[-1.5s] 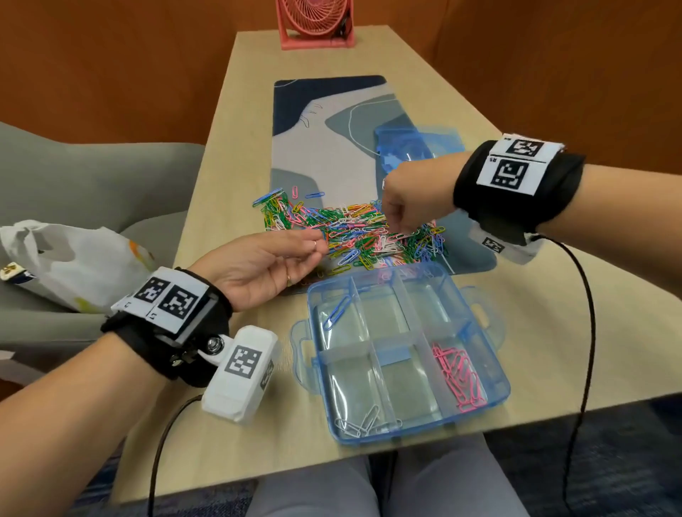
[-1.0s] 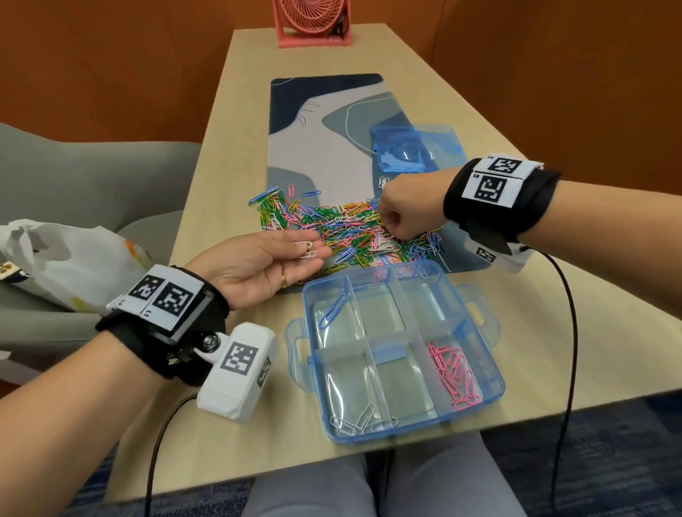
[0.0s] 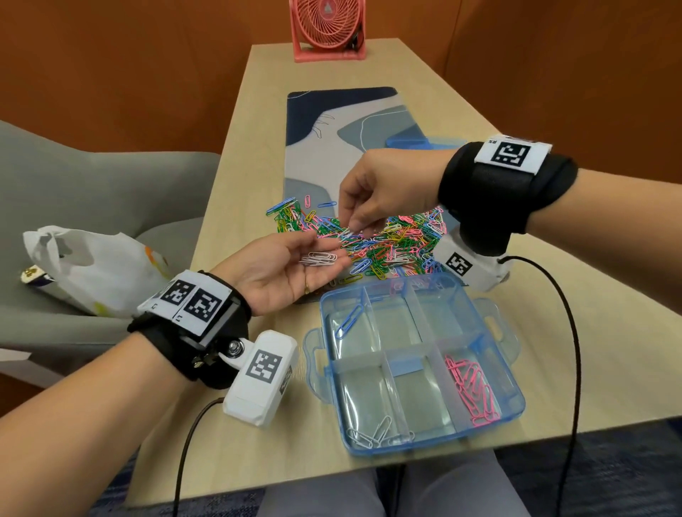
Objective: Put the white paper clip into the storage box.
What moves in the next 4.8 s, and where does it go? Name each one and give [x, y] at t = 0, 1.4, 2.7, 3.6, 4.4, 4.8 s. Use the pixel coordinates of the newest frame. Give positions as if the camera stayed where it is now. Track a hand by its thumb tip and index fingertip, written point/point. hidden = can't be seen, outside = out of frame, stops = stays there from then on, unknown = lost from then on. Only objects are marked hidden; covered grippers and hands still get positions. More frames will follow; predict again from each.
white paper clip: hidden hidden hidden hidden [385, 248] [373, 238]
left hand: [317, 233]/[342, 248] [319, 235]/[337, 246] [331, 241]/[333, 251] [310, 226]/[334, 241] [311, 224]/[333, 239] [318, 229]/[338, 243]
right hand: [350, 226]/[343, 225] [389, 241]/[380, 240] [366, 226]/[362, 224] [398, 254]/[394, 253] [391, 238]/[393, 237] [377, 229]/[367, 233]

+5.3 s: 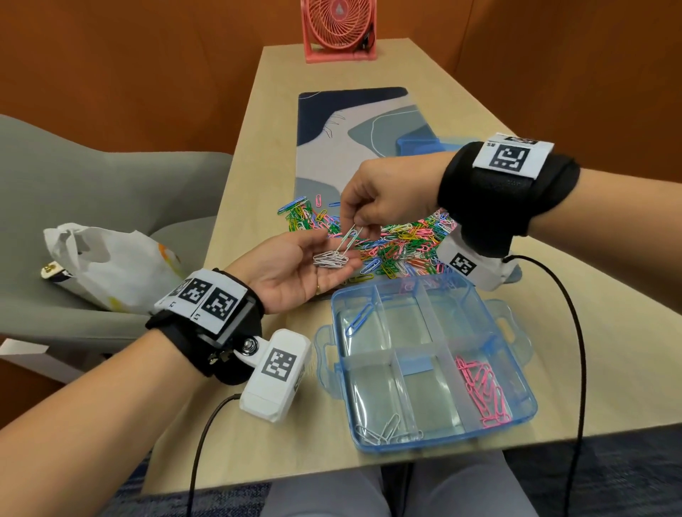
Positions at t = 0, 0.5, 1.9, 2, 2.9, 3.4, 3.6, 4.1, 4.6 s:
bunch of white paper clips: [330, 259] [304, 251] [273, 251] [267, 250] [257, 250] [281, 258] [286, 256] [269, 257] [287, 255]
white paper clip: [348, 239] [362, 237] [325, 250] [326, 259] hidden hidden hidden hidden hidden
left hand: [327, 231]/[353, 247] [305, 225]/[326, 235] [276, 228]/[292, 233] [271, 227]/[287, 230] [260, 227]/[276, 231] [279, 230]/[300, 237] [280, 232]/[307, 238] [265, 232]/[285, 237] [279, 233]/[306, 237]
right hand: [358, 214]/[345, 229] [362, 210]/[348, 224] [324, 233]/[307, 241] [314, 252]/[302, 263] [315, 262]/[317, 267] [299, 232]/[293, 232] [299, 218]/[300, 226] [321, 264]/[324, 258] [300, 227]/[298, 233]

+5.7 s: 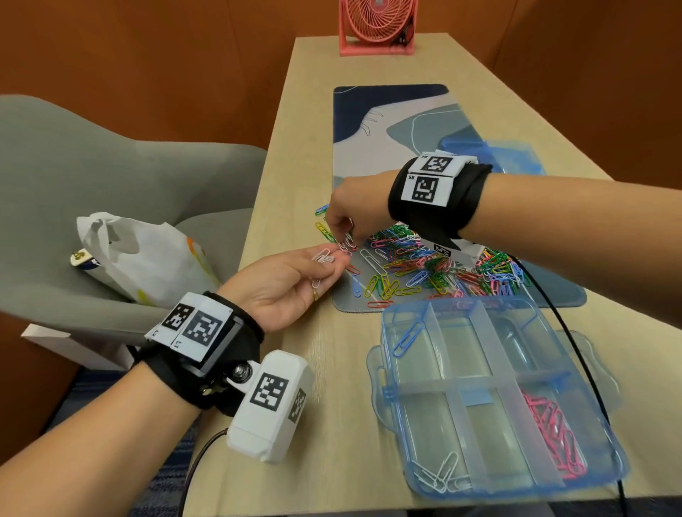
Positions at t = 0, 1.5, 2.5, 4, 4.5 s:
bunch of white paper clips: [324, 257] [339, 269] [319, 267] [323, 269] [311, 269]
left hand: [332, 269]/[344, 245] [332, 247]/[364, 252] [324, 262]/[339, 253] [324, 269]/[340, 257] [319, 256]/[338, 253]
right hand: [355, 238]/[339, 236] [356, 246]/[335, 247] [349, 239]/[341, 240] [351, 246]/[345, 244] [347, 249]/[340, 252]

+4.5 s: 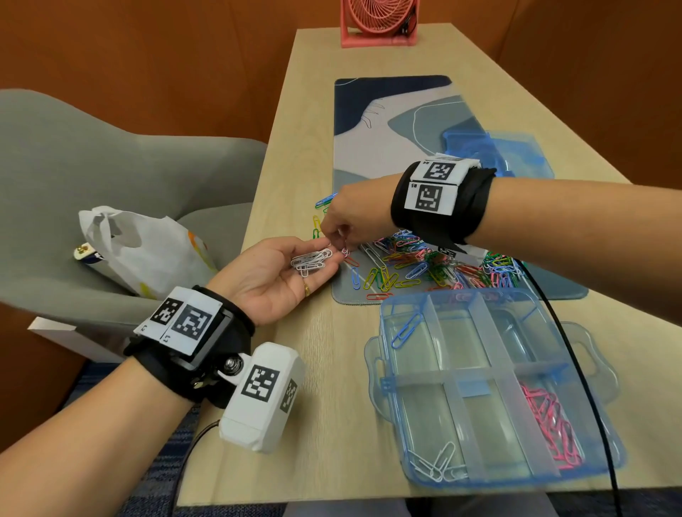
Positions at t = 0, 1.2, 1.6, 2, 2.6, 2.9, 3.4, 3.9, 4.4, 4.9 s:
bunch of white paper clips: [310, 261] [332, 261] [333, 260] [337, 264] [364, 259] [362, 260] [362, 259] [360, 260] [362, 259] [367, 256]
left hand: [317, 249]/[337, 245] [337, 245]/[357, 245] [335, 241]/[356, 244] [342, 243]/[361, 246] [361, 231]/[392, 242] [365, 239]/[392, 245] [364, 243]/[389, 243] [362, 241]/[387, 243] [363, 236]/[388, 243] [366, 233]/[395, 244]
right hand: [347, 242]/[340, 244] [388, 239]/[388, 242] [380, 243]/[387, 239] [387, 240]/[389, 242] [376, 232]/[366, 231] [417, 209]/[411, 213] [418, 226]/[415, 223] [412, 214]/[412, 217] [392, 208]/[391, 207] [421, 211]/[412, 216]

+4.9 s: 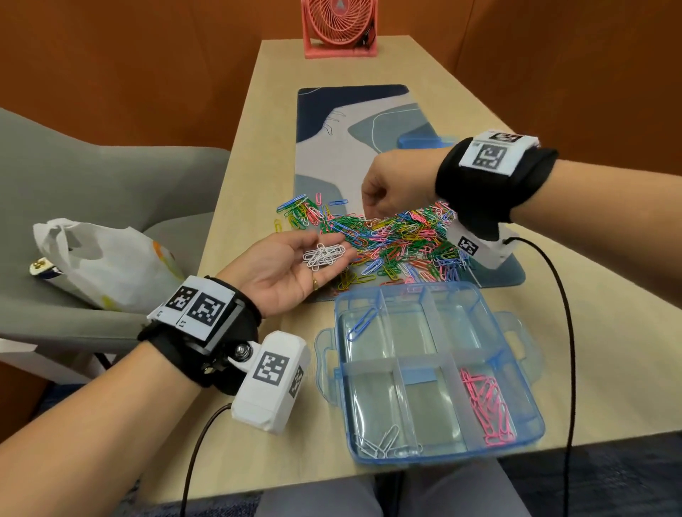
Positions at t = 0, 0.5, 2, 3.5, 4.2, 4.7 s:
bunch of white paper clips: [323, 255] [319, 257] [314, 262] [318, 269] [331, 266] [330, 266]
left hand: [321, 233]/[348, 242] [322, 236]/[345, 242] [321, 251]/[338, 249] [314, 245]/[341, 252] [340, 253]/[358, 254] [337, 249]/[354, 251]
right hand: [373, 210]/[366, 215] [382, 222]/[377, 228] [375, 239]/[368, 239] [337, 243]/[337, 245] [409, 256]/[407, 252] [410, 253]/[401, 251]

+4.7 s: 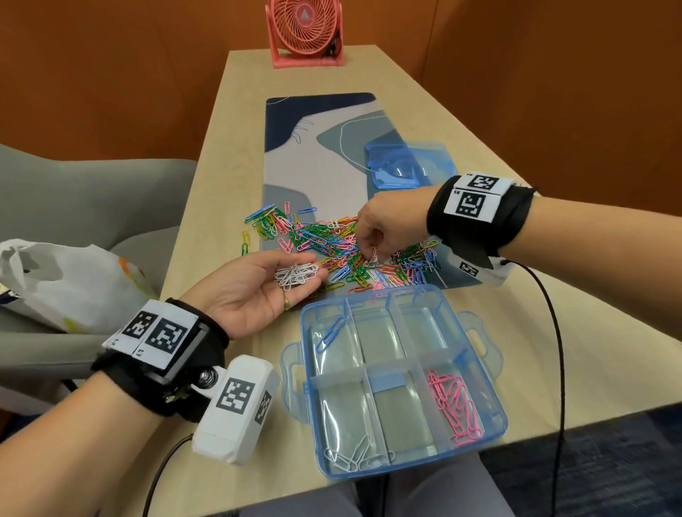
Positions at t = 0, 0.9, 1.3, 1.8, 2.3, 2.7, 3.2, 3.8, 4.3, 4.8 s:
left hand: [302, 258]/[320, 259] [301, 258]/[319, 260] [298, 258]/[317, 259] [300, 260]/[319, 263] [298, 255]/[325, 267] [292, 258]/[319, 264] [291, 262]/[316, 260] [287, 263]/[313, 261] [287, 263]/[313, 263] [298, 262]/[327, 268]
right hand: [378, 258]/[369, 256] [371, 240]/[369, 238] [378, 260]/[379, 255] [383, 257]/[383, 255] [326, 251]/[326, 243] [336, 246]/[326, 248] [384, 259]/[378, 256] [374, 253]/[374, 256] [370, 271]/[372, 266] [313, 260]/[307, 259]

